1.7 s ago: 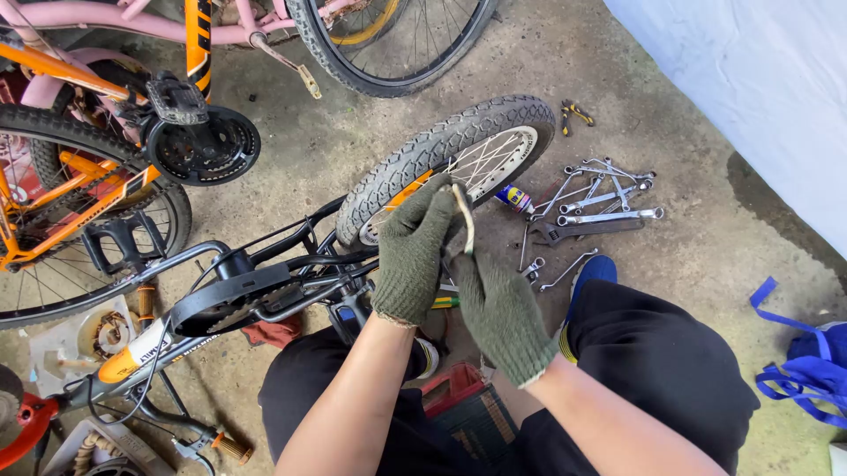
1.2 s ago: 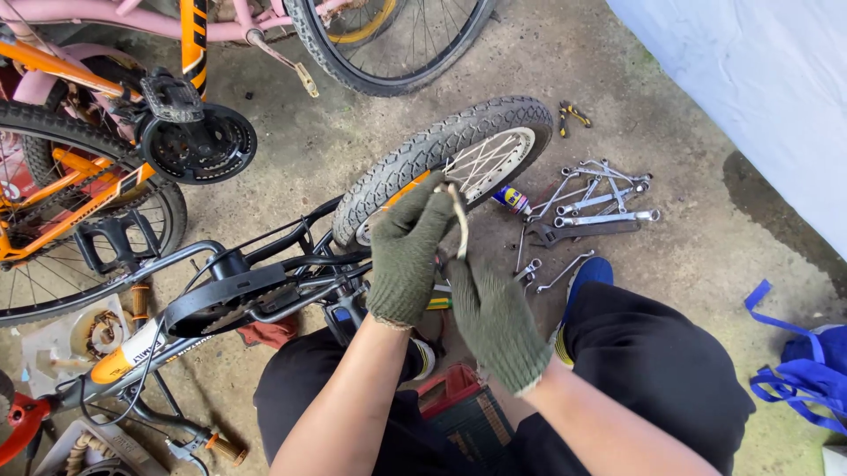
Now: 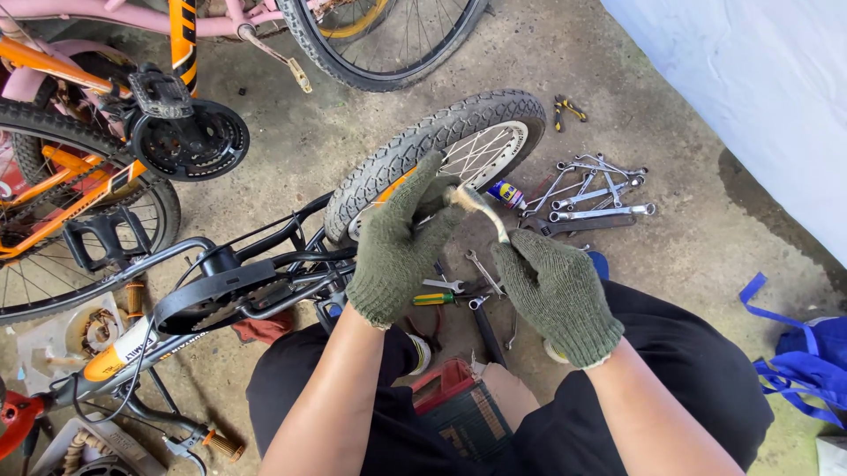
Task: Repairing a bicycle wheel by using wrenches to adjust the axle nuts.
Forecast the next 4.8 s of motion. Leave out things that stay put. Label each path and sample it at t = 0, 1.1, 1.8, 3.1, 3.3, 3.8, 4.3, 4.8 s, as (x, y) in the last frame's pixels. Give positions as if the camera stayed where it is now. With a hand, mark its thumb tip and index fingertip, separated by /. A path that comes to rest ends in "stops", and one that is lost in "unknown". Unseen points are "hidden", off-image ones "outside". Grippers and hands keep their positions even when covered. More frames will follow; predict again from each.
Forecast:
old white toothbrush: (502, 235) (504, 213) (466, 226) (473, 220) (467, 226) (486, 215) (488, 235) (487, 226)
small metal axle nut: (450, 194) (443, 180) (435, 181) (440, 181) (439, 181) (440, 178) (456, 195) (461, 198)
left hand: (457, 212)/(438, 154) (445, 187)/(439, 159) (418, 182)/(428, 170) (423, 187)/(427, 173) (426, 187)/(431, 177) (425, 180)/(424, 167) (466, 207)/(445, 171) (470, 208)/(463, 187)
right hand: (504, 257)/(507, 245) (513, 225)/(503, 243) (463, 246)/(481, 233) (457, 254)/(474, 232) (461, 245)/(464, 240) (467, 227)/(474, 229) (489, 261)/(486, 235) (483, 255)/(477, 236)

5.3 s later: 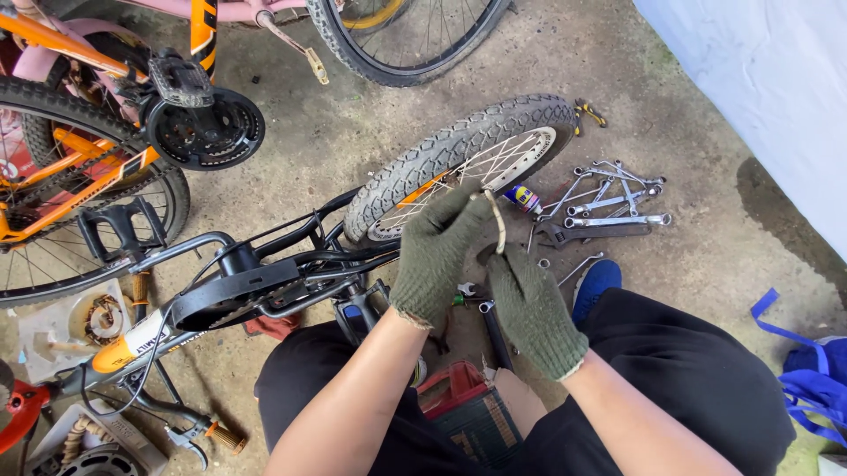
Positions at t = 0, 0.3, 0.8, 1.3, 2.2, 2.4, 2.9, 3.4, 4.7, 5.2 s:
old white toothbrush: (500, 241) (500, 243) (492, 248) (494, 237) (507, 252) (521, 258) (510, 245) (498, 241) (499, 239) (488, 254)
small metal axle nut: (476, 197) (481, 199) (485, 197) (485, 203) (481, 209) (489, 229) (481, 203) (484, 211) (485, 207) (494, 205)
left hand: (482, 205)/(473, 184) (488, 210)/(481, 188) (483, 207)/(481, 185) (491, 211)/(485, 191) (486, 228)/(480, 189) (488, 251)/(493, 213) (489, 214)/(483, 188) (491, 219)/(486, 197) (486, 214)/(482, 195) (474, 196)/(473, 181)
right hand: (492, 271)/(486, 265) (488, 273)/(479, 266) (458, 283)/(470, 257) (467, 271)/(477, 246) (508, 284)/(499, 276) (559, 295)/(540, 287) (494, 269)/(500, 270) (484, 271)/(478, 259) (469, 274)/(484, 256) (474, 283)/(478, 279)

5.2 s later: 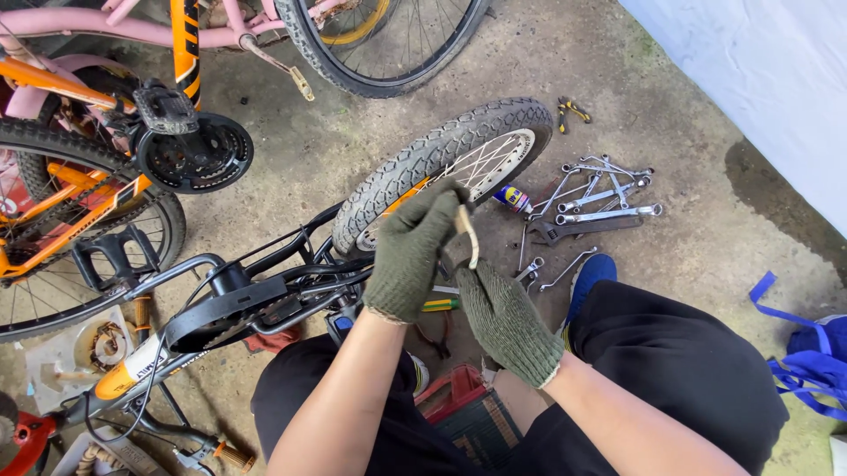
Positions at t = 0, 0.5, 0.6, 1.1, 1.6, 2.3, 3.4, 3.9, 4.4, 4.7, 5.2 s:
old white toothbrush: (474, 254) (482, 266) (514, 244) (500, 249) (544, 227) (531, 207) (480, 246) (487, 241) (488, 259) (520, 269) (513, 282)
small metal axle nut: (474, 205) (483, 203) (485, 203) (471, 205) (483, 213) (499, 220) (461, 200) (469, 207) (443, 189) (470, 212) (485, 221)
left hand: (451, 198)/(452, 183) (456, 195)/(454, 177) (478, 210)/(471, 188) (459, 202)/(465, 187) (473, 210)/(476, 196) (511, 240)/(512, 205) (461, 208)/(463, 193) (472, 216)/(473, 212) (453, 197)/(449, 177) (477, 220)/(475, 194) (489, 232)/(489, 217)
right hand: (461, 283)/(467, 279) (464, 290)/(470, 288) (495, 270)/(489, 269) (483, 276)/(482, 272) (486, 236)/(523, 232) (530, 226)/(512, 229) (472, 268)/(462, 279) (474, 268)/(468, 263) (474, 268)/(477, 281) (512, 260)/(523, 281) (503, 248)/(517, 229)

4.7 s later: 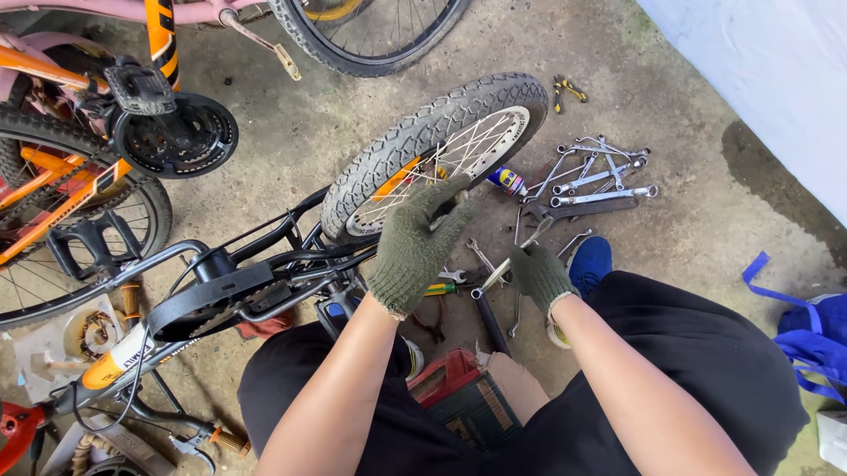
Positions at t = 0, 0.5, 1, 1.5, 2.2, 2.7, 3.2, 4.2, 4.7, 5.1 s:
small metal axle nut: (462, 197) (477, 206) hidden hidden (490, 210) (477, 220) (465, 216) (461, 211) (461, 211) hidden
left hand: (468, 205)/(466, 178) (481, 217)/(482, 202) (495, 210)/(495, 210) (497, 205)/(493, 212) (480, 203)/(481, 192) (418, 173)/(402, 141) (420, 181)/(387, 130) (421, 190)/(400, 143) (423, 189)/(404, 143) (440, 193)/(440, 155)
right hand: (506, 247)/(517, 268) (496, 234)/(510, 215) (483, 238)/(498, 198) (467, 228)/(486, 196) (493, 208)/(500, 178) (469, 230)/(481, 216) (450, 222)/(470, 213) (456, 216)/(464, 210) (457, 215)/(465, 210) (468, 220)/(471, 208)

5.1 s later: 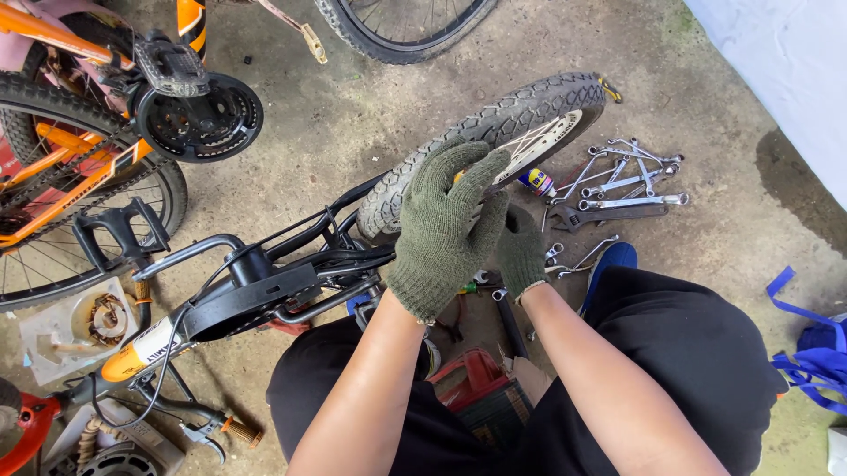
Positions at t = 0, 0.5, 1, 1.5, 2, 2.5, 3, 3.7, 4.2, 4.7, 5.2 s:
small metal axle nut: hidden hidden hidden hidden hidden hidden (536, 214) (508, 215) hidden hidden hidden
left hand: (499, 194)/(508, 154) (537, 209)/(548, 175) (540, 218)/(549, 183) (560, 220)/(556, 189) (560, 266)/(557, 265) (551, 286)/(547, 285) (521, 204)/(539, 170) (527, 179)/(516, 137) (529, 194)/(535, 157) (545, 203)/(547, 164) (564, 214)/(574, 183)
right hand: (500, 217)/(502, 205) (506, 216)/(509, 206) (515, 221)/(520, 212) (544, 249)/(545, 237) (532, 236)/(536, 233) (523, 227)/(525, 223) (531, 215)/(532, 206) (503, 220)/(509, 213) (507, 226)/(508, 214) (511, 215)/(515, 208) (564, 226)/(567, 230)

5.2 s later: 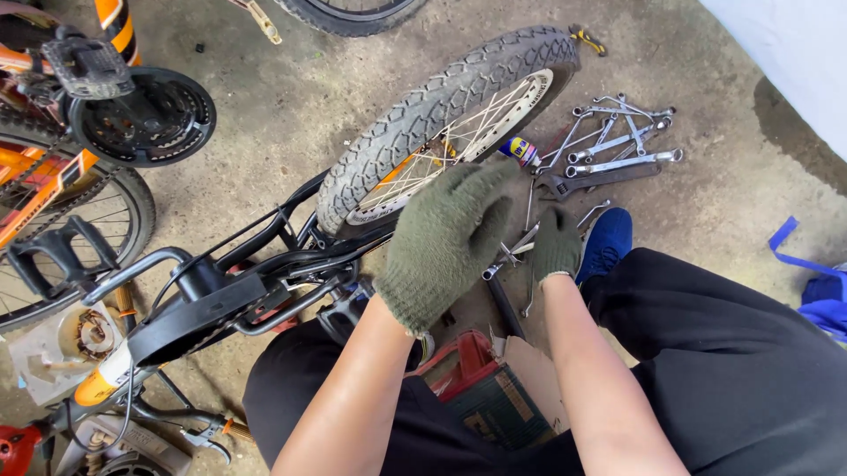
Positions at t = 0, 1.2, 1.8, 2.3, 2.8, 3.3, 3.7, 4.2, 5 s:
silver double-ended ring wrench: (513, 250) (532, 211) (538, 202) (528, 217) (580, 155) hidden (792, 190) (665, 225) (553, 166)
left hand: (513, 206)/(520, 171) (511, 231)/(514, 211) (517, 220)/(525, 196) (518, 225)/(515, 204) (512, 218)/(511, 190) (515, 228)/(505, 181) (527, 232)/(537, 187) (507, 243)/(520, 204) (506, 218)/(501, 204)
right hand: (543, 207)/(548, 210) (507, 261)/(512, 254) (513, 246)/(520, 249) (512, 238)/(519, 242) (551, 198)/(556, 200) (606, 130)/(611, 137) (645, 138)/(650, 136) (573, 162)/(576, 162) (492, 214)/(494, 204)

